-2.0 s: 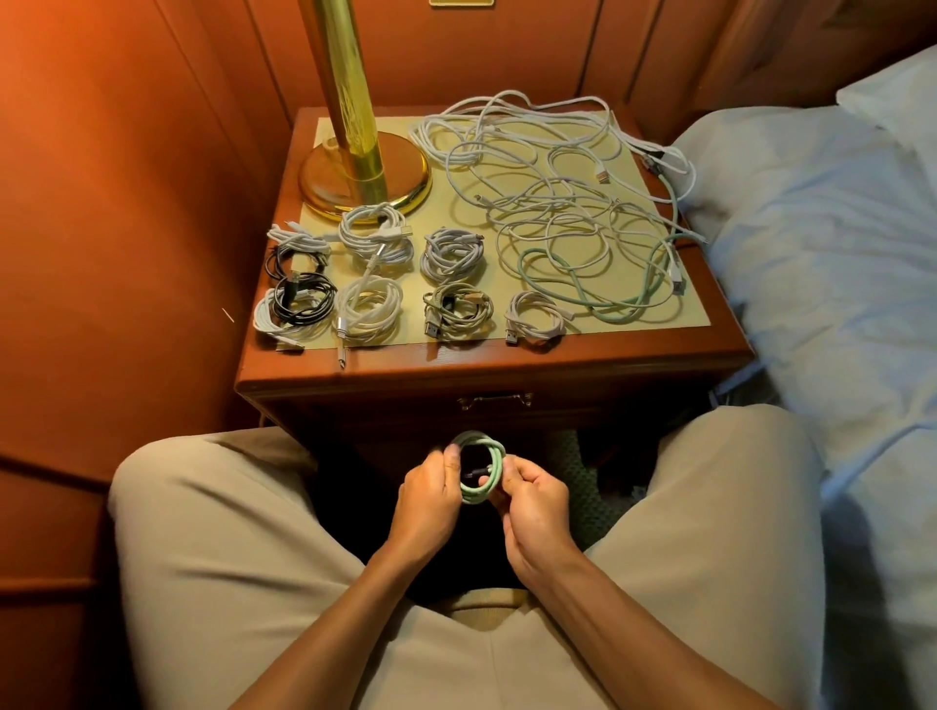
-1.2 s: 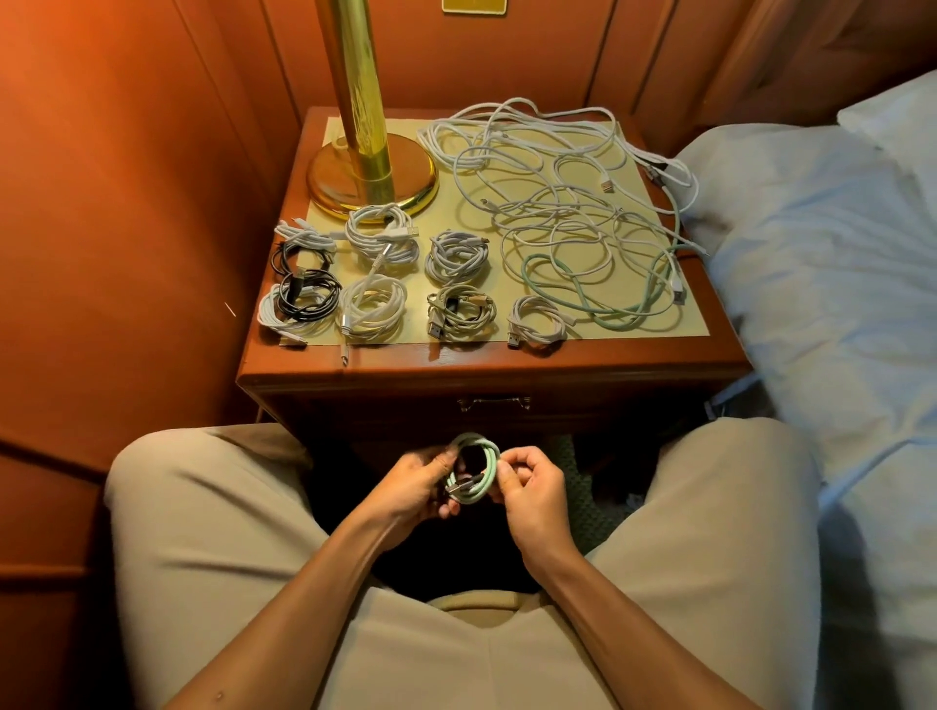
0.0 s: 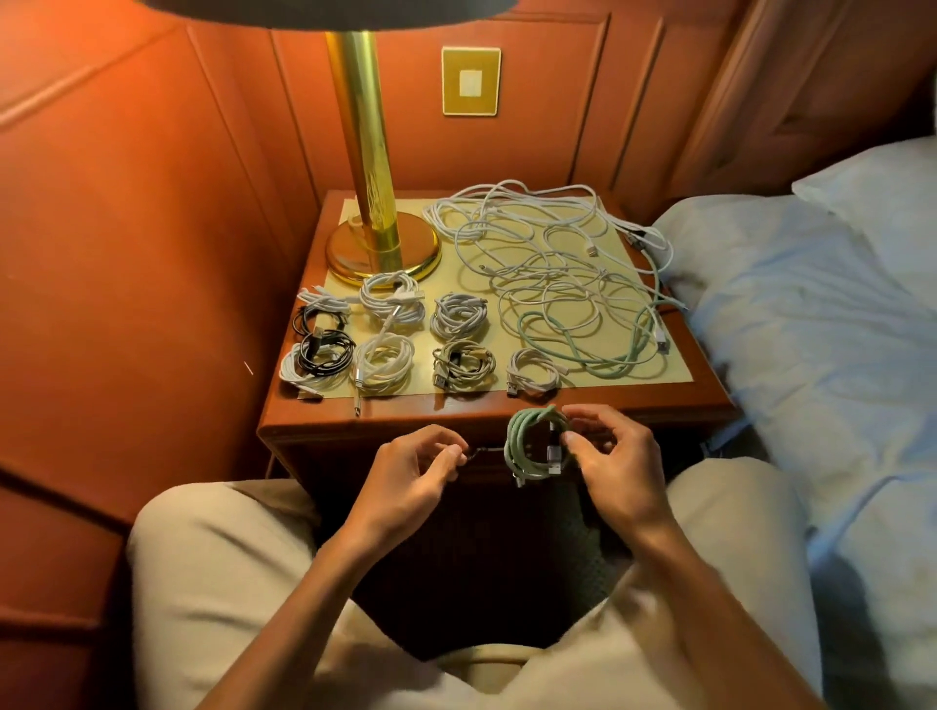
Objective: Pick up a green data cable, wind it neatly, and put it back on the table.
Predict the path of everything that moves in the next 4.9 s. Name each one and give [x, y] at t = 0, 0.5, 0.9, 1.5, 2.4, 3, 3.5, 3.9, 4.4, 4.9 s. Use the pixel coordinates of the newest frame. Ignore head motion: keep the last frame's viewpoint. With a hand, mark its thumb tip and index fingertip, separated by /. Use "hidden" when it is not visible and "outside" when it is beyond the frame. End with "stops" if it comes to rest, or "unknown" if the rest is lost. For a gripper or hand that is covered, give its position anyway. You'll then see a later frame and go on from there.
green data cable: [534, 444] [529, 365] stops
green data cable: [589, 348] [589, 348] [589, 348] [586, 328] [672, 263] [723, 307] [515, 421] [554, 507] [645, 503] [589, 480]
left hand: [458, 447]/[471, 450] [484, 341]/[491, 342] [517, 342]/[523, 340] [527, 331]/[522, 316] [609, 241]/[607, 268] [636, 255]/[636, 278] [571, 315]/[536, 336] [567, 487]/[609, 445] [620, 467]/[652, 409] [552, 484]/[567, 503]
right hand: [565, 433]/[559, 410] [548, 341]/[553, 319] [576, 336]/[568, 335] [580, 327]/[575, 325] [790, 254]/[759, 280] [796, 364]/[768, 355] [688, 338]/[645, 347] [668, 387]/[640, 386] [655, 479]/[623, 475] [629, 473]/[606, 481]

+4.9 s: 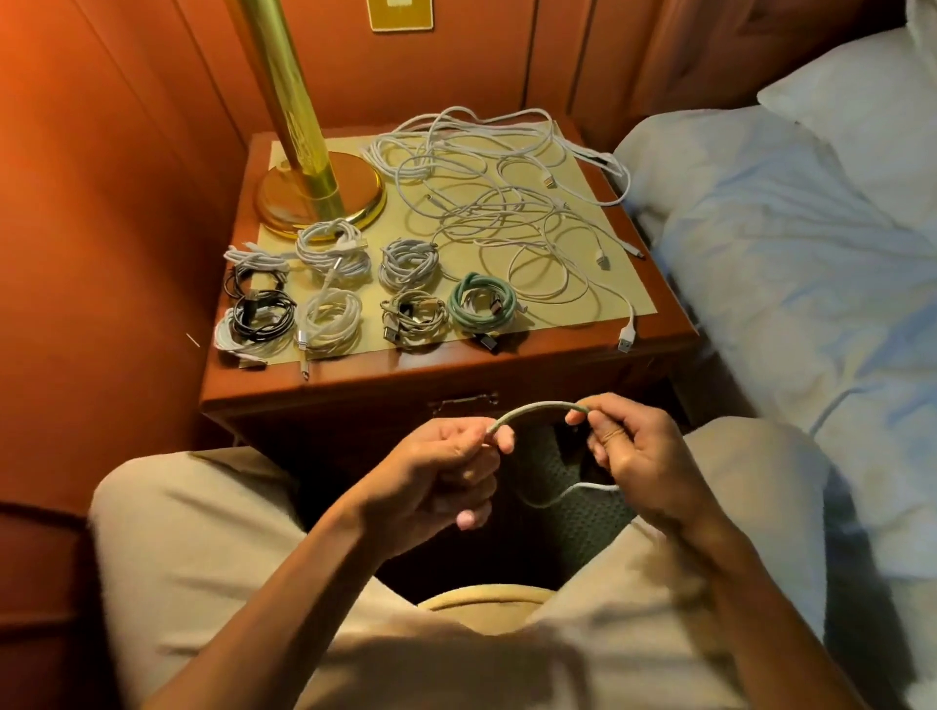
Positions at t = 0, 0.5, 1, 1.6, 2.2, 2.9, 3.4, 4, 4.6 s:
green data cable: [549, 425] [423, 484] [439, 482] [412, 433] [455, 454] [381, 480] [430, 477] [393, 473] [404, 504]
left hand: [505, 434]/[522, 452] [383, 405]/[399, 411] [452, 467]/[459, 485] [397, 419]/[406, 441] [454, 449]/[475, 471] [351, 431]/[363, 444] [424, 448]/[415, 496] [380, 432]/[394, 465] [387, 438]/[388, 502]
right hand: [589, 413]/[566, 424] [448, 505]/[438, 516] [440, 441]/[444, 448] [440, 451]/[426, 447] [462, 390]/[466, 417] [413, 521]/[412, 539] [431, 437]/[441, 465] [411, 474]/[409, 492] [397, 476]/[425, 500]

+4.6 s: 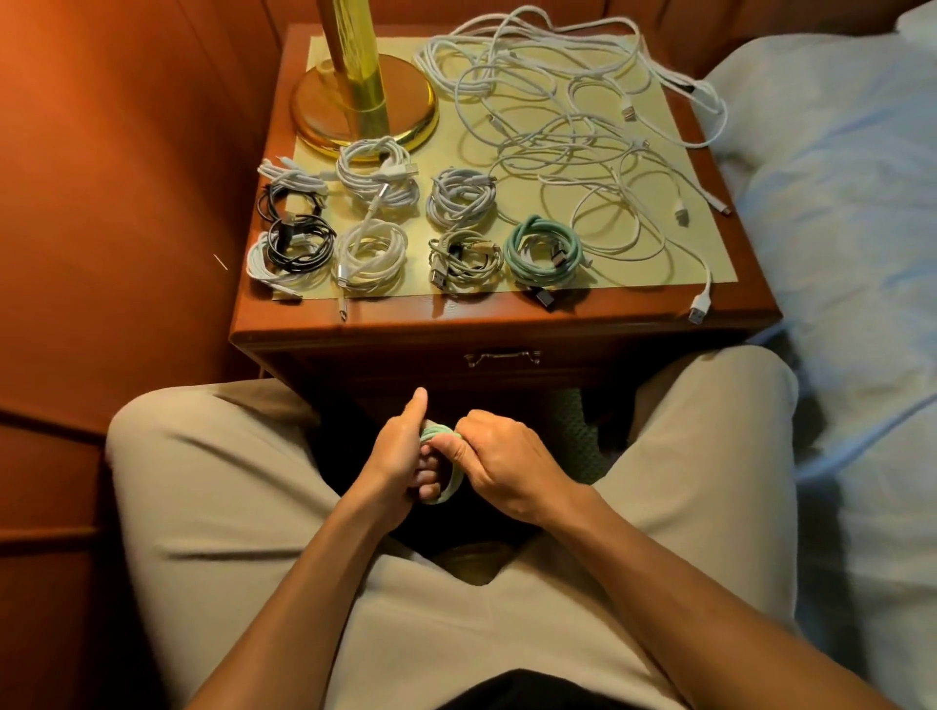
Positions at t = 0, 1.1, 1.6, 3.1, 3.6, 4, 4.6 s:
green data cable: [442, 460] [457, 434] [466, 433] [447, 417] [460, 416] [464, 415] [478, 414]
left hand: [426, 388]/[424, 456] [440, 406]/[441, 439] [453, 403]/[456, 431] [420, 397]/[423, 424] [436, 397]/[452, 420] [436, 400]/[445, 423] [457, 405]/[473, 427]
right hand: [437, 431]/[462, 456] [479, 399]/[460, 419] [464, 425]/[463, 404] [447, 422]/[442, 424] [462, 426]/[470, 405] [449, 433]/[451, 421] [479, 396]/[468, 409]

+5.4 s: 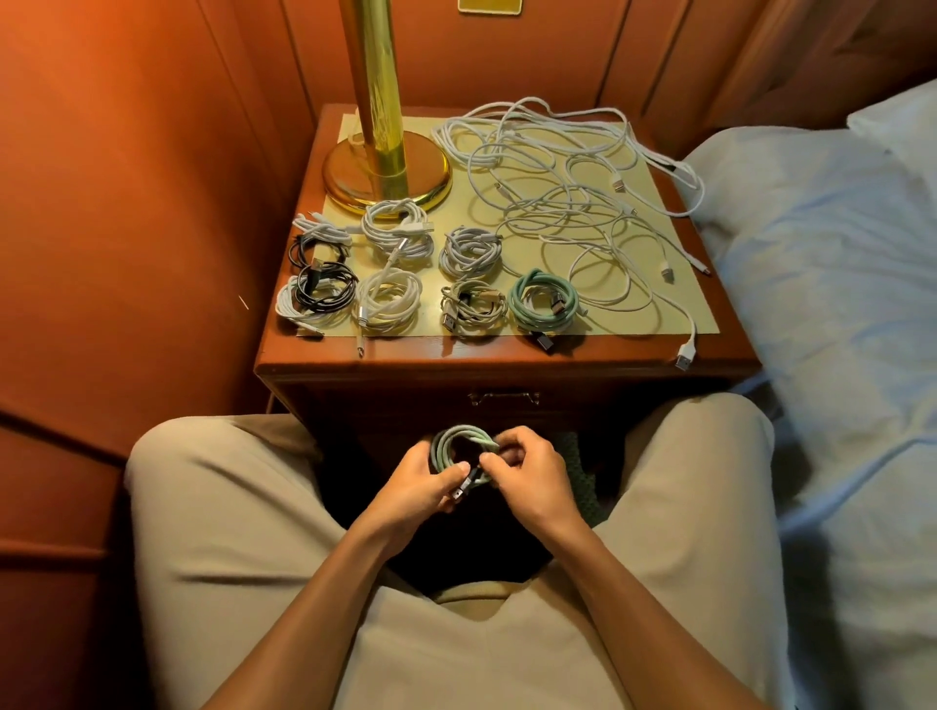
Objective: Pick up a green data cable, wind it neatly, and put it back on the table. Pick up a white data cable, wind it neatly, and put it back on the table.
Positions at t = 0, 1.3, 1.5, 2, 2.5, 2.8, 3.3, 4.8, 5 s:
green data cable: [464, 455] [650, 307] [655, 298] [637, 314] stops
white data cable: [603, 255] [603, 255] [603, 255] [615, 228] [764, 104] [808, 120] [632, 178] [652, 255] [633, 254]
white data cable: [558, 214] [558, 214] [558, 214] [558, 214] [558, 214] [558, 214] [558, 214] [558, 214] [561, 248]
left hand: [472, 463]/[470, 450] [606, 297]/[610, 280] [604, 293]/[607, 278] [640, 151]/[646, 171] [683, 74]/[674, 84] [736, 34]/[733, 57] [678, 27]/[647, 83] [572, 266]/[572, 253] [598, 273]/[580, 243]
right hand: [482, 454]/[487, 446] [673, 296]/[670, 296] [675, 295]/[672, 292] [739, 227]/[735, 217] outside/[924, 90] outside/[919, 172] [728, 173]/[620, 239] [664, 213]/[655, 207] [646, 223]/[639, 229]

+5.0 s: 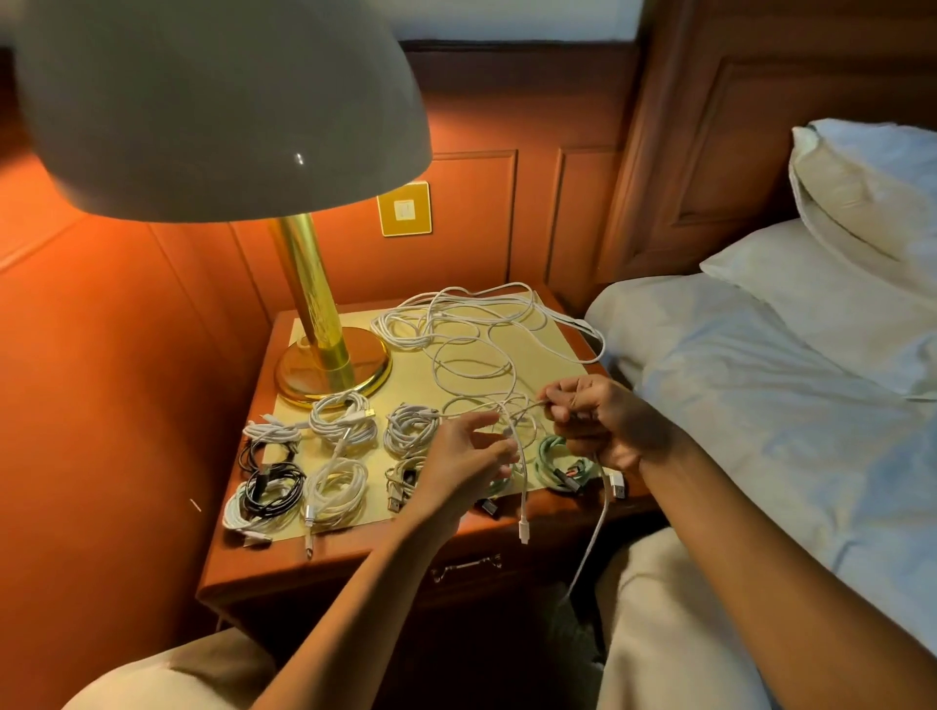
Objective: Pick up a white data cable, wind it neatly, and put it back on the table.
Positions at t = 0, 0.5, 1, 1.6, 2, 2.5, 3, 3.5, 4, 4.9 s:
green data cable: [565, 464] [565, 464] [565, 464] [565, 464] [565, 464] [565, 464] [565, 464] [565, 464] [506, 402] [474, 417]
white data cable: [553, 407] [551, 418] [573, 437] [576, 491] [604, 450] [614, 474] [623, 397] [584, 438] [536, 400] [547, 401]
white data cable: [495, 405] [497, 407] [510, 414] [519, 406] [536, 405] [555, 404] [524, 356] [517, 350] [510, 341] [521, 347]
left hand: [516, 442]/[500, 414] [513, 426]/[513, 428] [529, 414]/[518, 414] [501, 392]/[495, 378] [540, 373]/[552, 354] [541, 407]/[581, 377] [499, 325]/[519, 317] [494, 337]/[513, 303] [501, 334]/[503, 296] [512, 356]/[504, 333]
right hand: [546, 395]/[539, 403] [552, 409]/[544, 411] [591, 416]/[570, 433] [599, 418]/[591, 414] [588, 430]/[599, 438] [581, 467]/[585, 462] [600, 377]/[607, 393] [566, 445]/[579, 446] [518, 403]/[537, 419] [528, 386]/[528, 388]

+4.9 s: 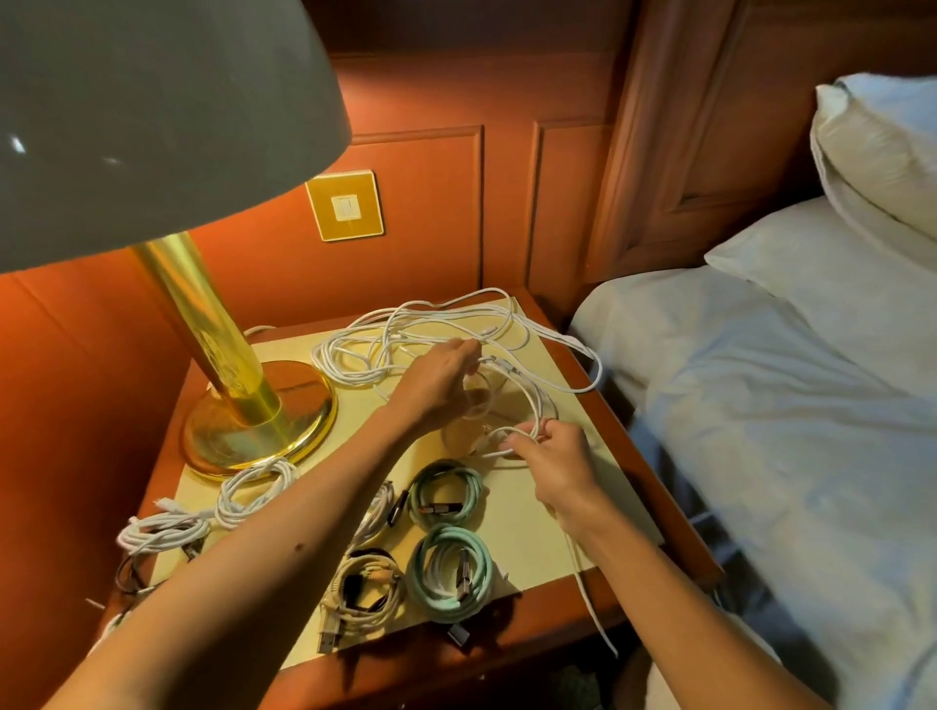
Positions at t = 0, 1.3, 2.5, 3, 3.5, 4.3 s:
white data cable: [534, 447] [579, 422] [590, 431] [639, 574] outside outside
white data cable: [498, 384] [483, 362] [476, 369] stops
left hand: [487, 393]/[476, 365] [454, 355]/[447, 337] [551, 421]/[547, 418] [562, 379]/[563, 393] outside outside
right hand: [509, 435]/[510, 438] [573, 406]/[570, 422] [620, 420]/[597, 441] [639, 473]/[631, 480] outside outside

